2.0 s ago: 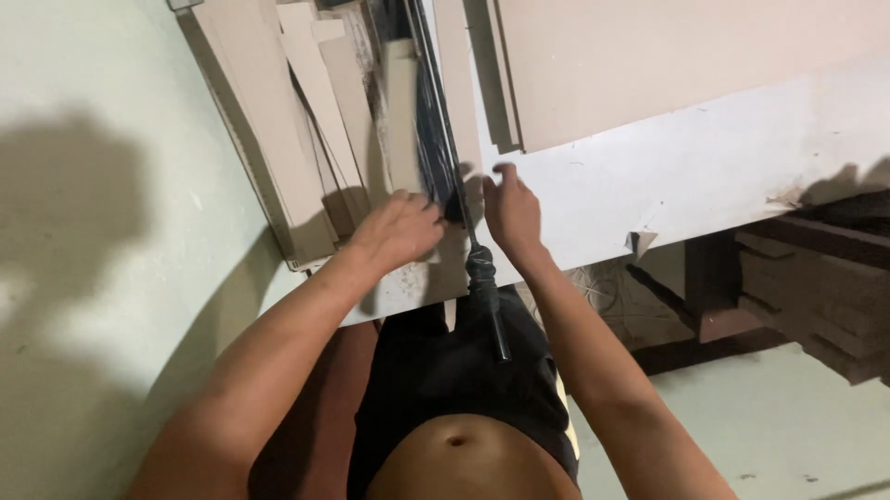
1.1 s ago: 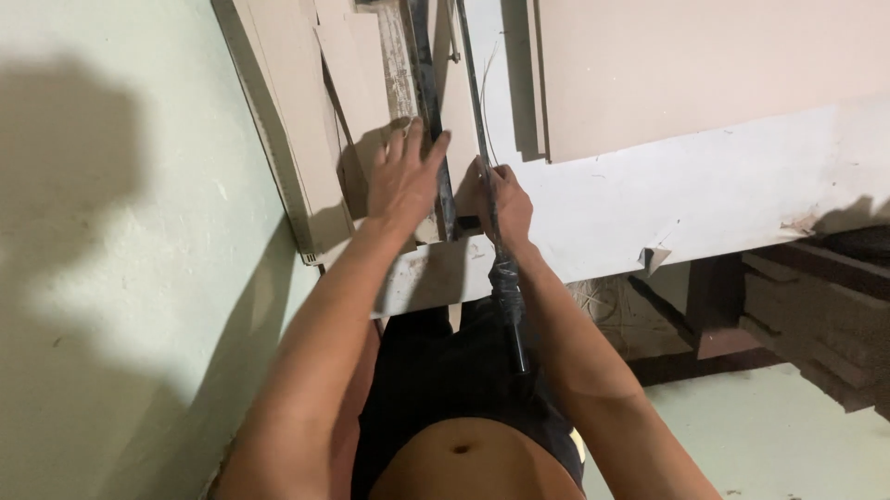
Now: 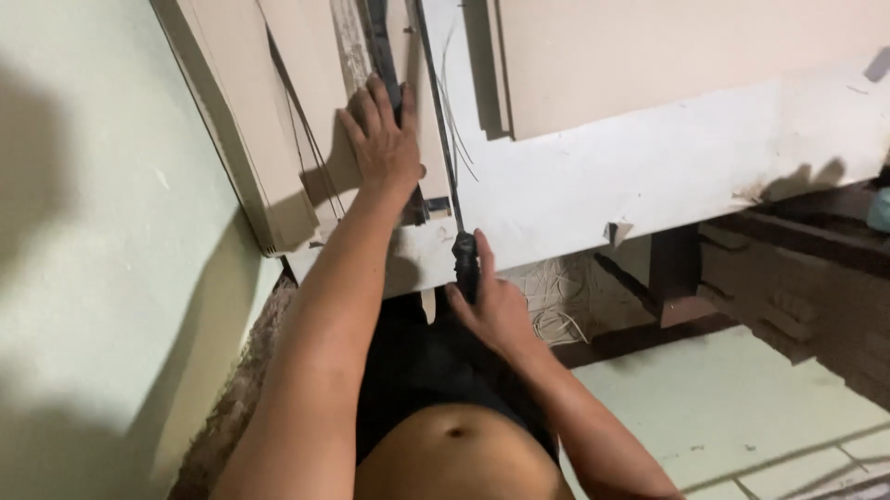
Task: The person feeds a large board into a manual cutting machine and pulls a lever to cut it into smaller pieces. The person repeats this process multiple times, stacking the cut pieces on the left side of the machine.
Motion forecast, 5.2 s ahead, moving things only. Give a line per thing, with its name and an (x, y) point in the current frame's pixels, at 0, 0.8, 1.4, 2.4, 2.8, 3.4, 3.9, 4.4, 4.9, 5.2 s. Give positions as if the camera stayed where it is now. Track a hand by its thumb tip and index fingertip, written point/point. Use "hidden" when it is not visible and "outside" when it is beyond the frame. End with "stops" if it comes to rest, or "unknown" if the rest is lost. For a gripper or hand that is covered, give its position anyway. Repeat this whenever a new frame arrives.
large beige cardboard sheet: (681, 53) (681, 53) (681, 53) outside outside (762, 22) (758, 31) (759, 22) (787, 14) (844, 36)
narrow cardboard strip: (421, 90) (396, 270) (329, 109) stops
left hand: (408, 165)/(408, 79) (411, 297)/(417, 294) (355, 103)/(286, 53) (556, 87)/(513, 53) (554, 84)/(511, 73) (531, 60)/(529, 71) (534, 51)/(531, 50) (546, 55)/(523, 44) (613, 28)/(594, 48) (722, 73)/(713, 68)
right hand: (452, 285)/(480, 228) (513, 328)/(526, 254) (590, 297)/(606, 244) (613, 88)/(616, 111) (603, 89)/(606, 113) (610, 99)/(591, 122) (639, 94)/(643, 120) (644, 104)/(646, 121) (646, 96)/(621, 126) (758, 106)/(714, 101)

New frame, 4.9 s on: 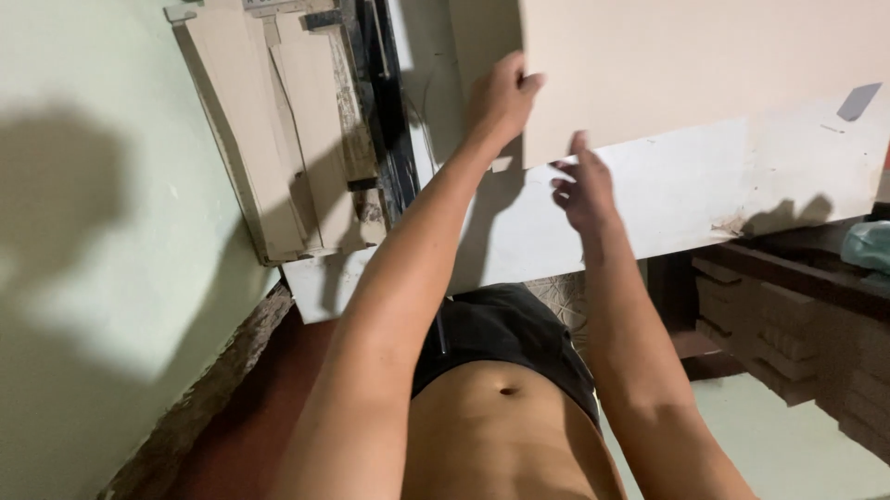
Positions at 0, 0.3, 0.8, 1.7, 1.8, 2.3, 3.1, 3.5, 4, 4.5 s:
cutter lever with black taped handle: (432, 265) (432, 265) (432, 265) (432, 265) (432, 265) (427, 243) (438, 265) (438, 265) (431, 252) (429, 264)
large beige cardboard sheet: (695, 62) (720, 81) (630, 121) (582, 117) (577, 123) (564, 113) (585, 130) (574, 126) (566, 120) (566, 120)
narrow cardboard strip: hidden hidden hidden hidden hidden (386, 111) (320, 127) (312, 129) stops
narrow cardboard strip: hidden hidden hidden hidden hidden hidden hidden hidden (401, 125) (388, 139)
left hand: (539, 75)/(524, 91) (557, 109)/(566, 106) (372, 241)/(365, 224) (400, 192)/(380, 115) (395, 191)/(381, 115) (382, 181)/(380, 115) (347, 215)/(349, 219) (411, 198)/(387, 126) (392, 191)/(389, 121) (412, 204)/(412, 217)
right hand: (586, 131)/(573, 157) (667, 139)/(635, 135) (520, 230)/(528, 239) (474, 196)/(471, 212) (466, 199)/(469, 223) (417, 271)/(440, 236) (544, 200)/(548, 213) (499, 195)/(502, 194) (428, 284)/(445, 243) (481, 225)/(494, 217)

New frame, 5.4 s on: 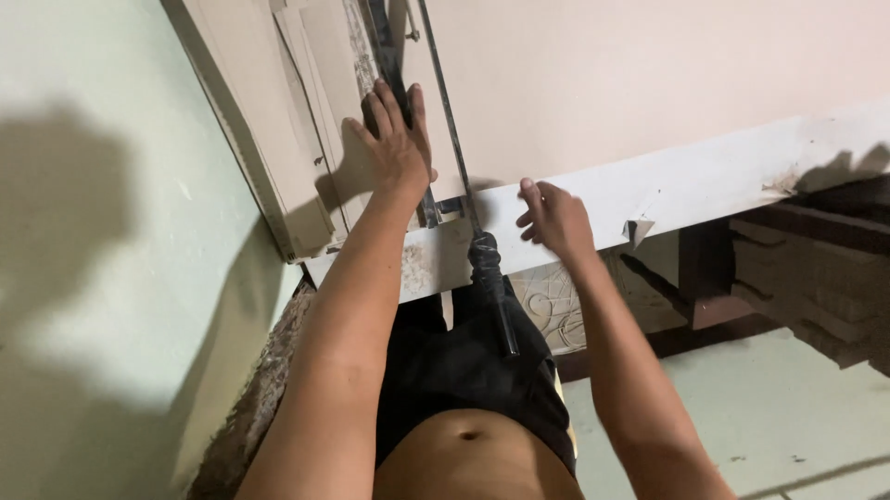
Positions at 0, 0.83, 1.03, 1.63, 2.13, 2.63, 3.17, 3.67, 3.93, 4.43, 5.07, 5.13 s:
cutter lever with black taped handle: (484, 253) (484, 253) (484, 253) (484, 253) (466, 240) (484, 254) (484, 254) (484, 254) (463, 230) (487, 253) stops
large beige cardboard sheet: (640, 78) (640, 78) (640, 78) (619, 91) (631, 87) (631, 87) (619, 98) (609, 85) (609, 85) (651, 85) (618, 81) (615, 82)
narrow cardboard strip: hidden (426, 90) (410, 103) (328, 110) (328, 110) (328, 110) hidden hidden hidden hidden hidden hidden
narrow cardboard strip: hidden hidden hidden hidden (430, 111) (426, 109) (337, 107) (330, 109) (330, 109) (330, 109) hidden hidden
narrow cardboard strip: hidden hidden hidden hidden hidden hidden hidden hidden (425, 101) (386, 105) (337, 114) (337, 114)
left hand: (432, 181)/(412, 84) (443, 112)/(413, 82) (458, 209)/(462, 201) (440, 183)/(412, 88) (419, 175)/(414, 92) (419, 151)/(436, 146) (417, 176)/(412, 123) (425, 183)/(409, 89) (420, 176)/(410, 89) (423, 212)/(423, 222) (421, 182)/(412, 90) (421, 181)/(411, 90)
right hand: (523, 181)/(517, 201) (486, 298)/(511, 234) (556, 181)/(561, 181) (530, 176)/(525, 188) (463, 273)/(481, 226) (526, 219)/(519, 216) (533, 187)/(534, 194) (461, 277)/(497, 216) (462, 263)/(477, 220) (545, 172)/(562, 184) (503, 180)/(501, 198) (500, 184)/(498, 201)

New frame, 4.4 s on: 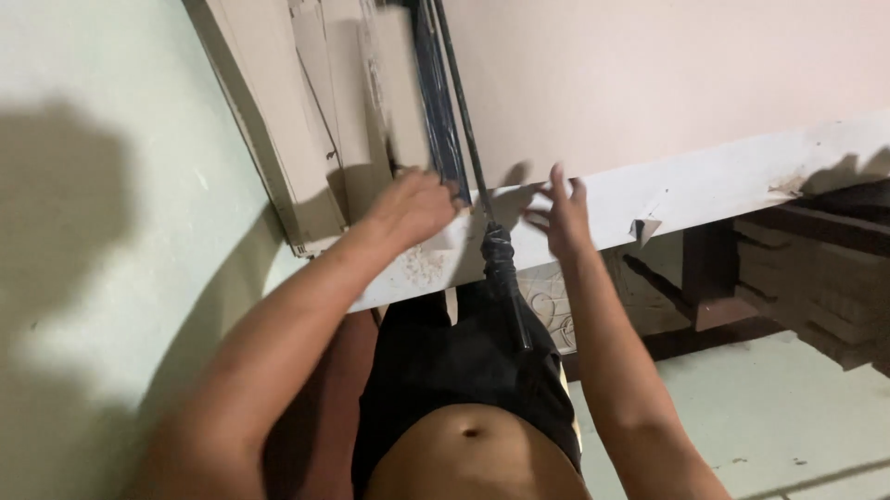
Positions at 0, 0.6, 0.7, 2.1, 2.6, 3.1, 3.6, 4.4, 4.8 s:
cutter lever with black taped handle: (496, 246) (496, 246) (496, 246) (496, 246) (486, 239) (499, 245) (499, 245) (479, 221) (499, 242)
large beige cardboard sheet: (665, 81) (632, 76) (629, 76) (636, 67) (640, 63) (640, 63) (639, 73) (651, 63) (651, 63)
narrow cardboard strip: (399, 97) (350, 105) (350, 105) hidden hidden hidden hidden hidden hidden
narrow cardboard strip: hidden hidden hidden hidden hidden (438, 92) (344, 84) (347, 94) (347, 94)
left hand: (434, 205)/(434, 215) (433, 175)/(426, 83) (433, 174)/(425, 83) (437, 167)/(429, 111) (426, 171)/(428, 85) (448, 165)/(444, 142) (397, 187)/(408, 173) (428, 166)/(428, 86) (440, 155)/(453, 155)
right hand: (557, 166)/(572, 180) (514, 174)/(511, 192) (512, 177)/(509, 194) (529, 171)/(540, 174) (460, 261)/(494, 208) (521, 230)/(527, 208) (565, 188)/(579, 179) (475, 251)/(492, 212) (541, 221)/(549, 207)

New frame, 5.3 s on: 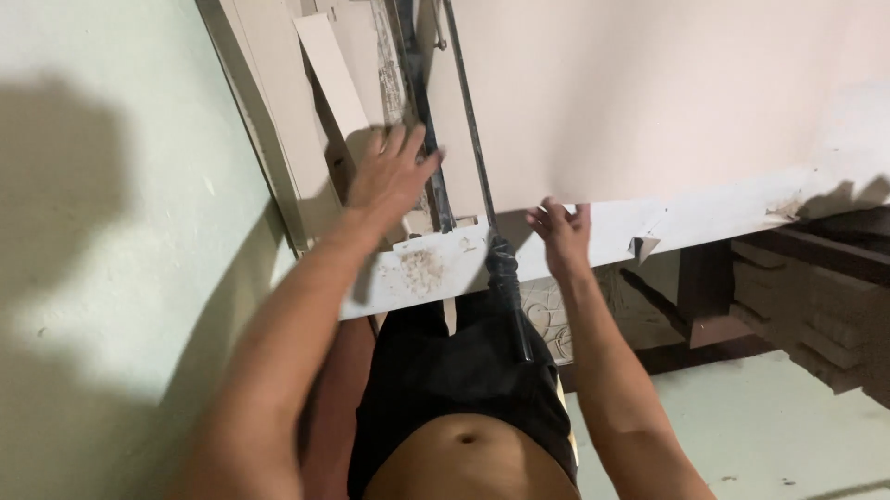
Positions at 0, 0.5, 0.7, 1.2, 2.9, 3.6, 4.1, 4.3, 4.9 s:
cutter lever with black taped handle: (501, 260) (501, 260) (481, 241) (502, 254) (502, 254) (502, 254) (494, 254) (487, 236) (506, 255)
large beige cardboard sheet: (629, 97) (639, 89) (639, 89) (639, 89) (639, 89) (604, 88) (617, 92) stops
narrow cardboard strip: hidden hidden (445, 99) (446, 105) (355, 115) hidden hidden hidden hidden
narrow cardboard strip: hidden hidden hidden hidden (440, 100) (359, 100) stops
left hand: (418, 184)/(433, 154) (441, 187)/(434, 97) (430, 171)/(436, 98) (460, 194)/(462, 204) (467, 195)/(462, 208) (430, 141)/(407, 94) (443, 175)/(441, 91) (439, 167)/(443, 93) (455, 184)/(466, 138)
right hand: (554, 201)/(571, 199) (503, 257)/(528, 214) (482, 274)/(497, 229) (543, 236)/(546, 219) (570, 197)/(589, 193) (554, 185)/(557, 182) (471, 299)/(509, 228) (484, 277)/(499, 228) (510, 307)/(541, 237)

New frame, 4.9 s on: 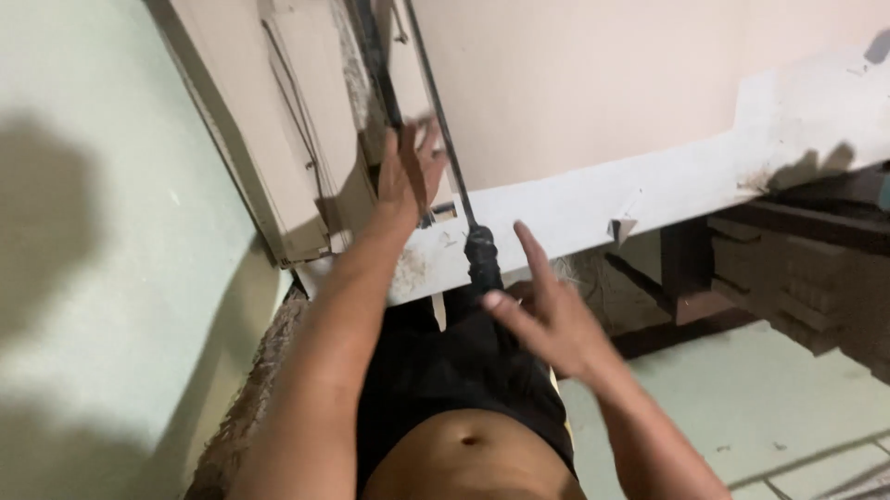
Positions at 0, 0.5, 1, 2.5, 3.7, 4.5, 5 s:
large beige cardboard sheet: (584, 81) (578, 84) (556, 76) (757, 131) (594, 87) (553, 104) (559, 98)
narrow cardboard strip: (420, 100) (329, 108) (322, 106) hidden hidden hidden hidden
narrow cardboard strip: hidden hidden hidden (287, 110) (330, 95) (327, 116) (327, 116)
left hand: (424, 181)/(431, 134) (371, 209)/(377, 202) (414, 174)/(400, 97) (371, 143)/(318, 102) (359, 150)/(310, 113) (429, 167)/(403, 81) (410, 157)/(400, 80)
right hand: (484, 299)/(511, 227) (554, 187)/(565, 193) (510, 188)/(506, 205) (883, 44)/outside (532, 199)/(540, 206) (486, 175)/(479, 190) (451, 287)/(482, 221)

